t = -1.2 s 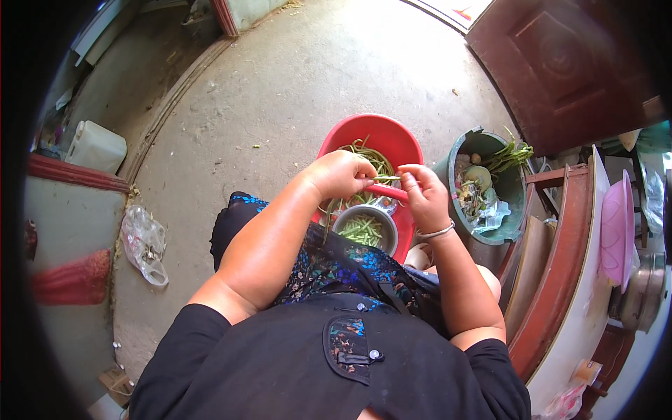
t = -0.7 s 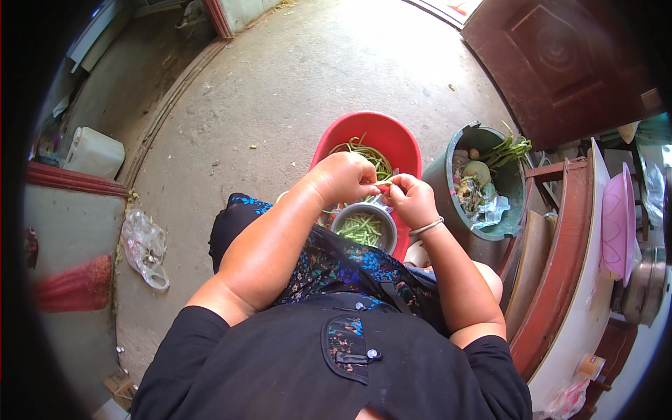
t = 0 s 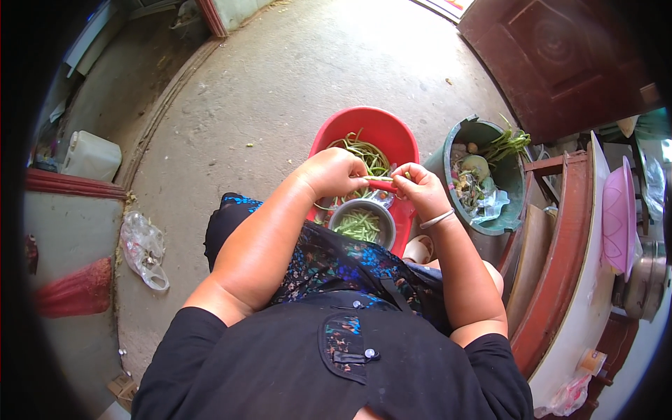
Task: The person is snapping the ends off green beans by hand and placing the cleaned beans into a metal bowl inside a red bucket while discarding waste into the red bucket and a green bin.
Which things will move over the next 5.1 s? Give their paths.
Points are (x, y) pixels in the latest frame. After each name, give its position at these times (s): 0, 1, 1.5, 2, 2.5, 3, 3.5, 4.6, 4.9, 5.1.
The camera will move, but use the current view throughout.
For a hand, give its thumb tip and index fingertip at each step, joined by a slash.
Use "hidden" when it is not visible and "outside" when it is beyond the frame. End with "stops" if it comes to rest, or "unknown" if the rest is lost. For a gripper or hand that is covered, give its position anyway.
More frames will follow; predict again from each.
long green bean: (372, 178) (378, 186) (377, 181) (380, 184) (378, 180) (374, 179) (380, 181) (381, 178) (373, 166) (376, 164)
small green bean scrap: hidden hidden hidden hidden hidden hidden hidden (398, 183) (422, 174) (486, 160)
left hand: (365, 185)/(363, 178) (372, 195)/(371, 186) (370, 183)/(366, 176) (371, 188)/(373, 181) (369, 185)/(365, 175) (372, 185)/(368, 174) (371, 186)/(372, 179) (377, 184)/(375, 178) (374, 168)/(371, 164) (375, 172)/(371, 168)
right hand: (394, 178)/(392, 178) (387, 178)/(382, 180) (385, 188)/(379, 188) (401, 173)/(396, 177) (389, 183)/(388, 182) (377, 186)/(374, 192) (400, 172)/(395, 178) (380, 184)/(379, 185) (403, 175)/(403, 177) (483, 156)/(482, 156)

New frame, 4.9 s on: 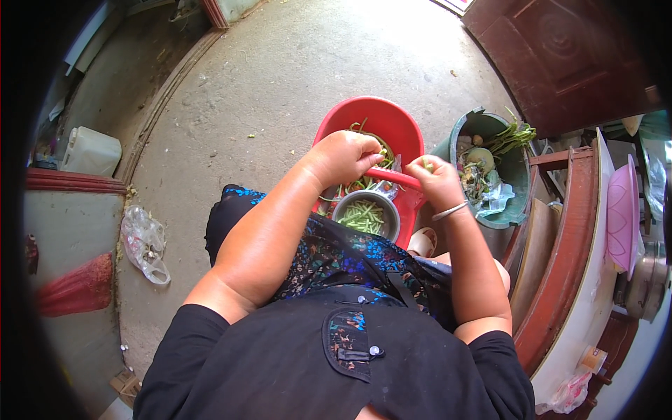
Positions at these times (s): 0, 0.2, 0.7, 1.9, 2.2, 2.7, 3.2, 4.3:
long green bean: (379, 156) (382, 155) (376, 164) (385, 172) (387, 178) (386, 171) stops
small green bean scrap: (428, 166) (492, 153) hidden hidden hidden hidden hidden hidden
left hand: (380, 159)/(376, 154) (381, 162)/(377, 158) (378, 175)/(391, 151) (379, 176)/(378, 171) (383, 186)/(377, 182) (384, 177)/(381, 171) (381, 180)/(377, 176) (386, 176)/(385, 173)
right hand: (409, 166)/(408, 168) (489, 149)/(488, 148) (476, 150)/(472, 154) (387, 178)/(387, 174) (398, 171)/(396, 174) (392, 173)/(391, 173) (388, 179)/(385, 174) (393, 174)/(392, 171)

